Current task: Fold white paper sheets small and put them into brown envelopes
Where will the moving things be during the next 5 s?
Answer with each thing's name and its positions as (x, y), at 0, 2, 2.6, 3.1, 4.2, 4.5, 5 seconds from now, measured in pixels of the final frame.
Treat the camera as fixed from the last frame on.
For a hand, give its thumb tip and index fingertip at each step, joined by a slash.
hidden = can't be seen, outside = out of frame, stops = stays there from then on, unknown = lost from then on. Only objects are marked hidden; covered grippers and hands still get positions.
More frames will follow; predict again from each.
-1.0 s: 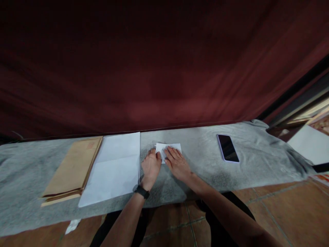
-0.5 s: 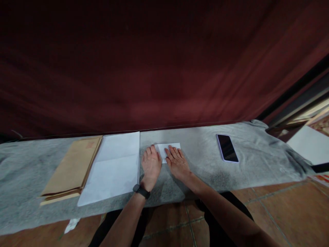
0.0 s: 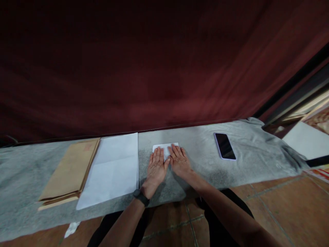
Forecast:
left hand: (167, 160)/(162, 150) (157, 159)/(151, 151) (158, 163)/(157, 154) (172, 166)/(168, 155) unknown
right hand: (170, 157)/(169, 148) (182, 157)/(179, 151) (170, 166)/(169, 155) (173, 164)/(171, 154) (182, 161)/(182, 151) stops

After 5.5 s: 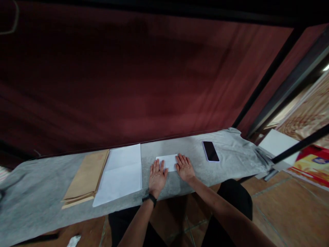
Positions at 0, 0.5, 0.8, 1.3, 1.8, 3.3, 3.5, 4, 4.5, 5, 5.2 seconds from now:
right hand: (177, 165)/(177, 157) (177, 165)/(177, 157) (177, 165)/(177, 157) (178, 165)/(177, 157) (168, 168)/(167, 160) (172, 167)/(171, 159) (172, 167)/(171, 159) (172, 168)/(167, 161) (178, 158)/(177, 157) (179, 165)/(179, 166) (183, 167)/(181, 163)

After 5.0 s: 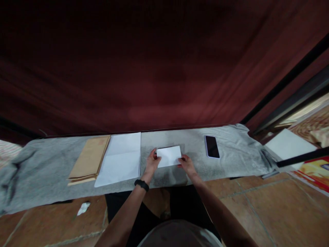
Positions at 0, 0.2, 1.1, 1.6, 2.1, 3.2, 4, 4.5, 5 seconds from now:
left hand: (160, 157)/(157, 148) (159, 159)/(159, 149) (172, 172)/(170, 160) (172, 173)/(170, 161) (171, 171)/(170, 159) (161, 156)/(161, 150) (170, 165)/(169, 156) (164, 166)/(162, 157) (167, 168)/(166, 158)
right hand: (178, 157)/(178, 159) (181, 159)/(180, 155) (177, 163)/(176, 154) (172, 162)/(170, 154) (180, 157)/(180, 154) (172, 164)/(170, 157) (173, 164)/(171, 157) (173, 161)/(173, 152) (175, 158)/(175, 152)

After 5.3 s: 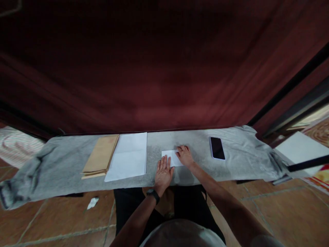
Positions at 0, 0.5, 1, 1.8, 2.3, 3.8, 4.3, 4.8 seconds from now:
brown envelope: (101, 154) (101, 154) (101, 154) (101, 154) (101, 154) hidden hidden (126, 154)
left hand: (172, 168)/(170, 158) (174, 170)/(171, 160) (172, 172)/(170, 162) (172, 175)/(167, 164) (177, 169)/(177, 159) unknown
right hand: (177, 152)/(176, 148) (182, 151)/(180, 152) (176, 165)/(174, 157) (177, 165)/(175, 157) (179, 164)/(178, 156) (174, 164)/(174, 155) stops

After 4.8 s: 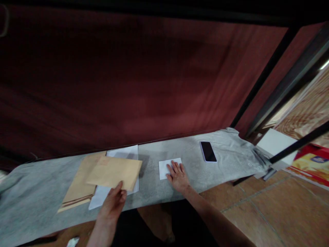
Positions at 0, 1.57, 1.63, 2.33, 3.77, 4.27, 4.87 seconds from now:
brown envelope: (115, 172) (144, 181) (145, 182) (150, 183) (160, 195) (152, 188) (146, 181)
left hand: (123, 184)/(115, 189) (161, 192)/(157, 172) (159, 191)/(156, 169) (158, 188)/(156, 168) (163, 202)/(174, 184) (149, 195)/(157, 174) (151, 189)/(151, 168)
right hand: (167, 176)/(167, 166) (162, 179)/(161, 177) (163, 180)/(161, 178) (173, 173)/(169, 173) unknown

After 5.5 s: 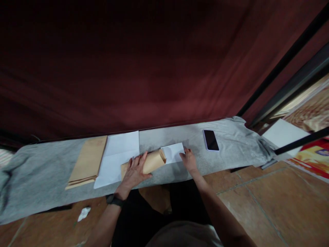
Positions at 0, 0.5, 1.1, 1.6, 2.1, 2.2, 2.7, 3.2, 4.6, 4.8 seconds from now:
brown envelope: (143, 165) (143, 166) (143, 165) (149, 163) (152, 163) (153, 163) (154, 163) (158, 155) (166, 147) (166, 147)
right hand: (182, 154)/(183, 152) (183, 155)/(183, 154) (184, 156)/(184, 157) (176, 156)/(175, 158) (170, 160)/(168, 162) (172, 161)/(170, 163) (173, 162)/(174, 161) unknown

